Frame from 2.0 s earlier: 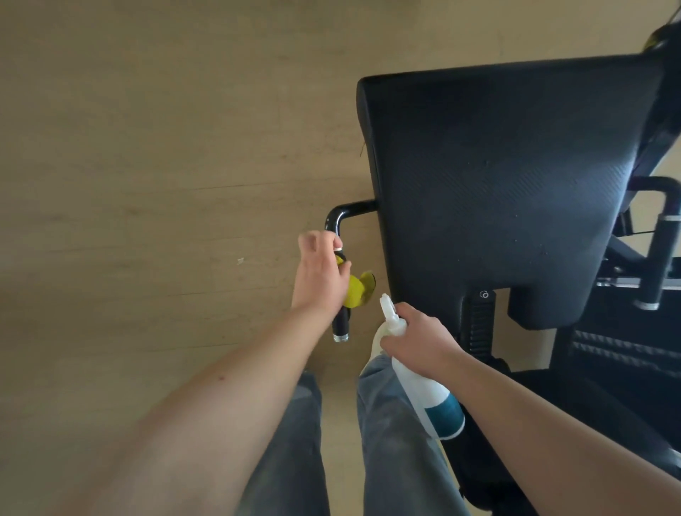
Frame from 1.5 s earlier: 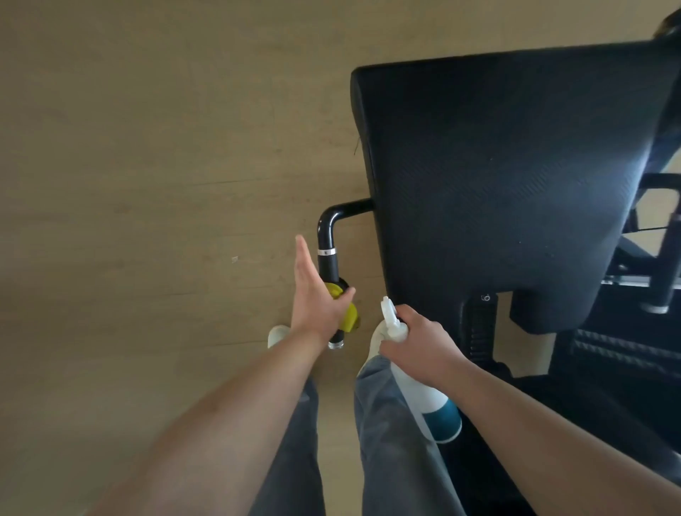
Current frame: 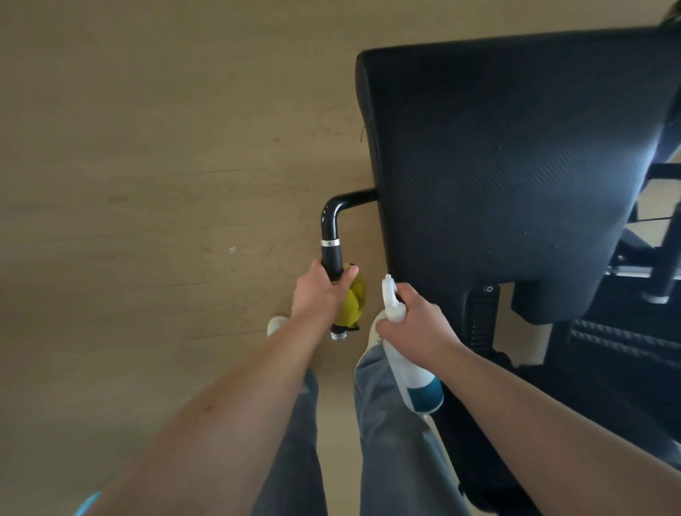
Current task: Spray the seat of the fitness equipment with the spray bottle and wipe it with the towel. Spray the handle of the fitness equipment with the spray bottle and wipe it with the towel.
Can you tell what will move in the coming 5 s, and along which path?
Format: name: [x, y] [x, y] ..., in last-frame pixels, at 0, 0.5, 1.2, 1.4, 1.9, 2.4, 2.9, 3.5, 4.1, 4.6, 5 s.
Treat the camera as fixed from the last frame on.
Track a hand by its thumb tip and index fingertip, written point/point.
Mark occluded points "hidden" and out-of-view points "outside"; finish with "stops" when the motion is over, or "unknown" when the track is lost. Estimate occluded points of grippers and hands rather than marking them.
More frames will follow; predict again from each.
yellow towel: [350, 303] [346, 315] [457, 272] [497, 256] [537, 220] [480, 253] [457, 225] [577, 233] [603, 190] [563, 178] [549, 180]
white spray bottle with teal label: [411, 359] [410, 377] [537, 427] [580, 393] [610, 323] [548, 293] [507, 314] [574, 368] [597, 381] [555, 338] [529, 347]
left hand: [356, 266]/[337, 268] [337, 265]/[326, 294] [461, 249]/[428, 258] [518, 207]/[473, 230] [538, 153]/[531, 180] [464, 181]/[477, 201] [493, 142]/[475, 192] [610, 175]/[594, 203] [613, 106]/[592, 65] [554, 237]/[599, 212] [544, 230]/[581, 204]
right hand: [381, 320]/[384, 290] [389, 322]/[396, 287] [517, 342]/[511, 295] [552, 323]/[543, 275] [589, 242]/[607, 216] [528, 210]/[536, 207] [482, 229]/[494, 213] [581, 285]/[597, 279] [621, 313]/[635, 315] [580, 287]/[600, 295] [565, 311]/[578, 323]

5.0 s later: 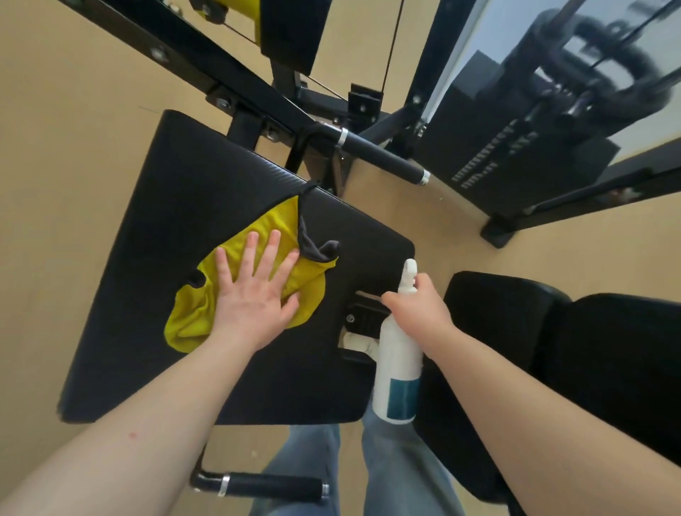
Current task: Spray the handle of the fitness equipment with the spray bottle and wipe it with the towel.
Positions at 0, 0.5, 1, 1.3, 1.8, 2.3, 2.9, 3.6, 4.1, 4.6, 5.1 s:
yellow towel: [253, 271] [285, 257] [350, 259] [357, 250] [359, 270] [351, 243] [309, 307] [301, 326] [292, 331] [304, 272] [323, 293]
white spray bottle with teal label: [399, 354] [394, 361] [421, 344] [421, 341] [421, 330] [415, 330] [376, 299] [354, 291] [346, 296] [402, 309] [413, 322]
left hand: [300, 288]/[292, 242] [348, 279]/[357, 240] [401, 304]/[422, 275] [407, 289]/[428, 262] [385, 308]/[403, 272] [423, 245]/[406, 239] [357, 318]/[362, 293] [312, 353]/[319, 308] [306, 357]/[311, 311] [361, 268]/[361, 224] [381, 299]/[384, 260]
right hand: [385, 295]/[402, 287] [376, 304]/[386, 301] [418, 285]/[431, 282] [419, 284]/[427, 282] [419, 275]/[428, 273] [412, 269]/[415, 270] [315, 250]/[331, 247] [280, 254]/[296, 239] [276, 255]/[296, 248] [361, 247]/[377, 243] [373, 248]/[385, 252]

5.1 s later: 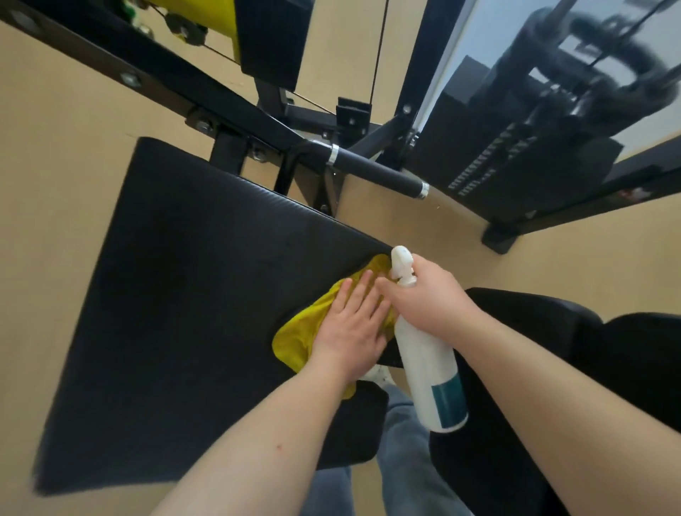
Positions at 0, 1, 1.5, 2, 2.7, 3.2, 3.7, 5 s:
yellow towel: [325, 322] [272, 292] [264, 316] [255, 341] [163, 194] [209, 283] [184, 260] [230, 401]
white spray bottle with teal label: [427, 354] [368, 306] [284, 275] [290, 270] [303, 264] [299, 279] [284, 288] [249, 399]
left hand: [388, 326]/[388, 282] [331, 282]/[315, 240] unknown
right hand: [376, 273]/[390, 277] [283, 255]/[289, 241] [200, 232]/[210, 220] [190, 229]/[217, 214] [219, 200]/[254, 196] [244, 207]/[269, 210] [223, 245]/[237, 251] [156, 394]/[170, 372]

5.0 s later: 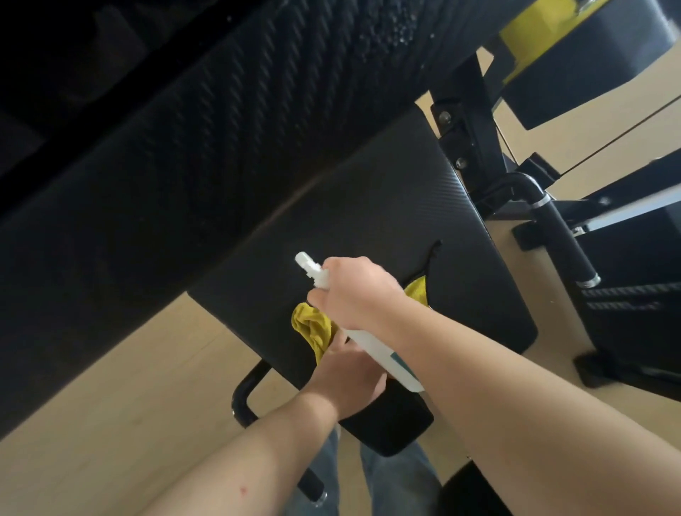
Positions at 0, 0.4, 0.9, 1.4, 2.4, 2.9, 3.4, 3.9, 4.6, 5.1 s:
yellow towel: [325, 328] [341, 330] [318, 326] [329, 246] [301, 258] [316, 237] [277, 263] [285, 246] stops
white spray bottle with teal label: [368, 337] [413, 322] [369, 340] [416, 303] [396, 371] [345, 400] [340, 394] [353, 436] [373, 465] [386, 461]
left hand: [372, 371]/[378, 344] [376, 377]/[381, 319] [382, 361]/[374, 347] [368, 238]/[348, 198] [319, 270]/[284, 222] [333, 244]/[324, 190] [281, 282]/[253, 233] [309, 268]/[298, 218] stops
right hand: [315, 286]/[324, 277] [364, 267]/[373, 263] [312, 299]/[317, 287] [366, 249]/[373, 253] [370, 300]/[374, 302] [340, 322]/[345, 328] [334, 317]/[346, 317] [344, 354]/[355, 360] [370, 385]/[377, 391] [401, 381]/[407, 393]

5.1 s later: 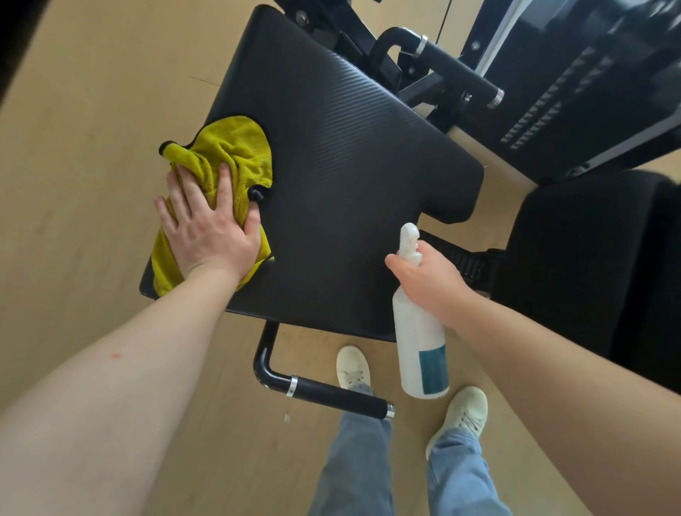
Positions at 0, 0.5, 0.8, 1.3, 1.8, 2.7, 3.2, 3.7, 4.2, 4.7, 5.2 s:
yellow towel: [218, 194] [218, 195] [218, 196] [248, 217] [323, 203] [364, 292] [389, 293] [381, 305] [390, 278] [347, 274] [262, 252]
white spray bottle with teal label: [419, 328] [421, 387] [428, 411] [441, 403] [418, 354] [474, 418] [474, 395] [471, 391] [471, 395] [438, 385] [400, 370]
left hand: [254, 202]/[218, 164] [254, 202]/[217, 164] [255, 201]/[217, 164] [292, 233]/[270, 190] [370, 206]/[357, 164] [403, 319]/[410, 286] [432, 342]/[448, 321] [407, 342]/[453, 334] [398, 253]/[403, 223] [402, 316]/[404, 277] [287, 281]/[273, 233]
right hand: [393, 254]/[404, 265] [382, 314]/[391, 322] [393, 333]/[400, 339] [419, 322]/[428, 325] [385, 277]/[394, 283] [438, 333]/[443, 344] [462, 312]/[461, 316] [456, 313]/[457, 313] [449, 316]/[455, 317] [412, 305]/[417, 310] [352, 291]/[367, 290]

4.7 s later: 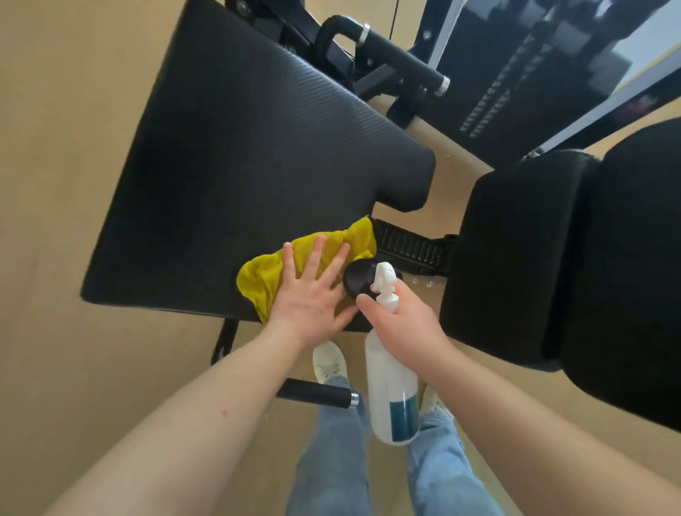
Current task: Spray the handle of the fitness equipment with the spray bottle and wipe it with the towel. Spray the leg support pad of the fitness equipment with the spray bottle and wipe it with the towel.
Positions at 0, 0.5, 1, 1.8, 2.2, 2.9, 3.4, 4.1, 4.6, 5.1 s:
yellow towel: [303, 266] [211, 248] [208, 260] [93, 308] [109, 368] [33, 255] [129, 75] outside [90, 97] outside
white spray bottle with teal label: [390, 368] [349, 356] [313, 360] [125, 473] [178, 365] [273, 209] outside outside outside [219, 324]
left hand: [359, 304]/[360, 266] [240, 276]/[222, 228] [248, 295]/[243, 266] outside/[70, 235] outside outside outside/[59, 16] outside outside outside
right hand: [363, 292]/[370, 296] [299, 281]/[316, 279] [254, 272]/[278, 271] outside unknown

